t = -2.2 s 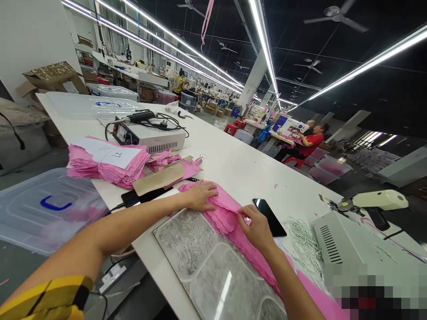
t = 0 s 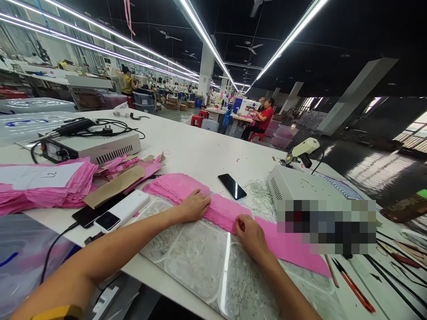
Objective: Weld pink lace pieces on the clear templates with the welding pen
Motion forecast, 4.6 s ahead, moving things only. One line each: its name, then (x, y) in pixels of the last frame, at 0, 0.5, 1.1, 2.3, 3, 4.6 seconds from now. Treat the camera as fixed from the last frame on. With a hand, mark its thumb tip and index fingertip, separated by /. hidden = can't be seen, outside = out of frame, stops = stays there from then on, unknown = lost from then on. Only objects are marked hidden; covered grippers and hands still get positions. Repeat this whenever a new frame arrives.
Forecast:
sheer pink lace piece: (227, 212) (227, 212) (208, 246) (196, 239) stops
sheer pink lace piece: hidden hidden hidden (224, 212) (232, 215) (308, 303)
left hand: (208, 206)/(207, 207) (207, 205)/(210, 206) (172, 246)/(177, 249) (204, 209)/(202, 213) (203, 206)/(203, 208) (261, 305)/(266, 290)
right hand: (238, 223)/(236, 225) (244, 225)/(240, 225) (232, 282)/(218, 279) (224, 219)/(224, 223) (205, 204)/(209, 207) outside

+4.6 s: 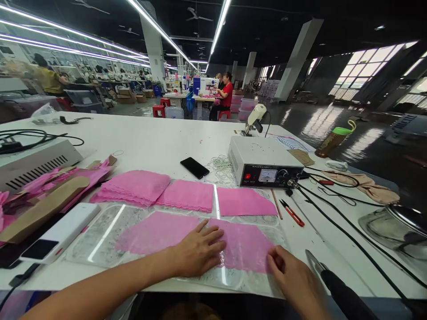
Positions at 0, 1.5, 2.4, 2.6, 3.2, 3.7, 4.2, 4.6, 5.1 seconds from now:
plain pink fabric panel: hidden (248, 202) (248, 211) (244, 237) (247, 245) (237, 236) (236, 234) stops
right hand: (267, 255)/(270, 261) (235, 210)/(234, 212) (269, 225)/(264, 220) (277, 251)/(269, 245) (288, 264)/(280, 254) (292, 265)/(285, 257) (293, 266)/(285, 257) (294, 267)/(289, 257) (295, 270)/(291, 265)

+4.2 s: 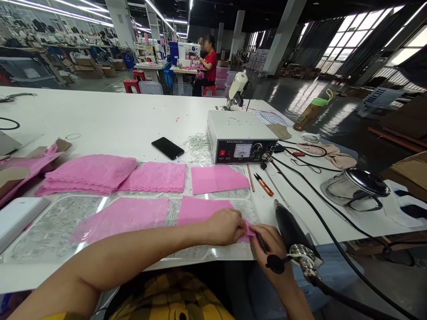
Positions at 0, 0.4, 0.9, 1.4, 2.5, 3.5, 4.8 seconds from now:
plain pink fabric panel: (206, 212) (203, 211) (204, 211) (206, 200) (92, 237) (68, 244) (100, 240)
plain pink fabric panel: hidden hidden hidden (199, 235) (119, 240) stops
left hand: (241, 231)/(241, 236) (240, 233)/(240, 239) (240, 232)/(241, 239) (217, 193)/(217, 199) (91, 215)/(102, 218) (76, 231)/(81, 235) (115, 222)/(115, 226)
right hand: (255, 234)/(249, 228) (256, 235)/(252, 228) (256, 237)/(253, 234) (237, 244)/(236, 236) (175, 214)/(179, 218) (149, 246)/(152, 251) (157, 248)/(158, 252)

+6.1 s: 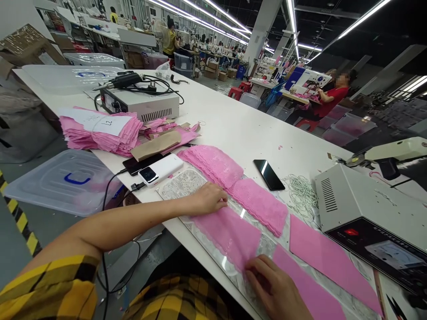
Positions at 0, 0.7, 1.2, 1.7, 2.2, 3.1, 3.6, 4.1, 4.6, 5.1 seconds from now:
plain pink fabric panel: (227, 231) (227, 231) (229, 232) (232, 222) stops
left hand: (225, 204)/(223, 206) (226, 198)/(225, 201) (213, 233)/(224, 219) (210, 233)/(223, 220) (265, 297)/(281, 286) outside outside outside outside outside
right hand: (247, 271)/(244, 275) (249, 269)/(244, 274) (257, 243)/(250, 230) (258, 254)/(254, 238) outside outside outside outside unknown

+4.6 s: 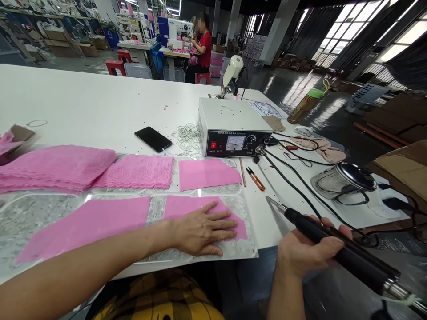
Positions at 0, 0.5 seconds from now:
black welding pen: (337, 249) (354, 274)
right hand: (334, 237)/(342, 227) (381, 283)/(340, 249)

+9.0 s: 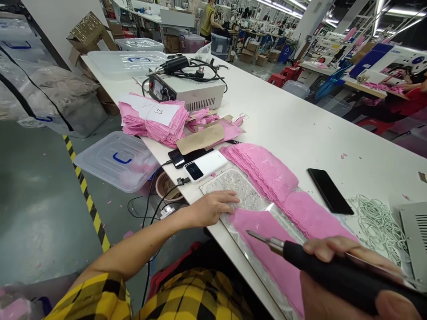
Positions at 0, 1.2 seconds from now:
black welding pen: (344, 278) (313, 247)
right hand: (373, 288)/(344, 254) (314, 245)/(302, 229)

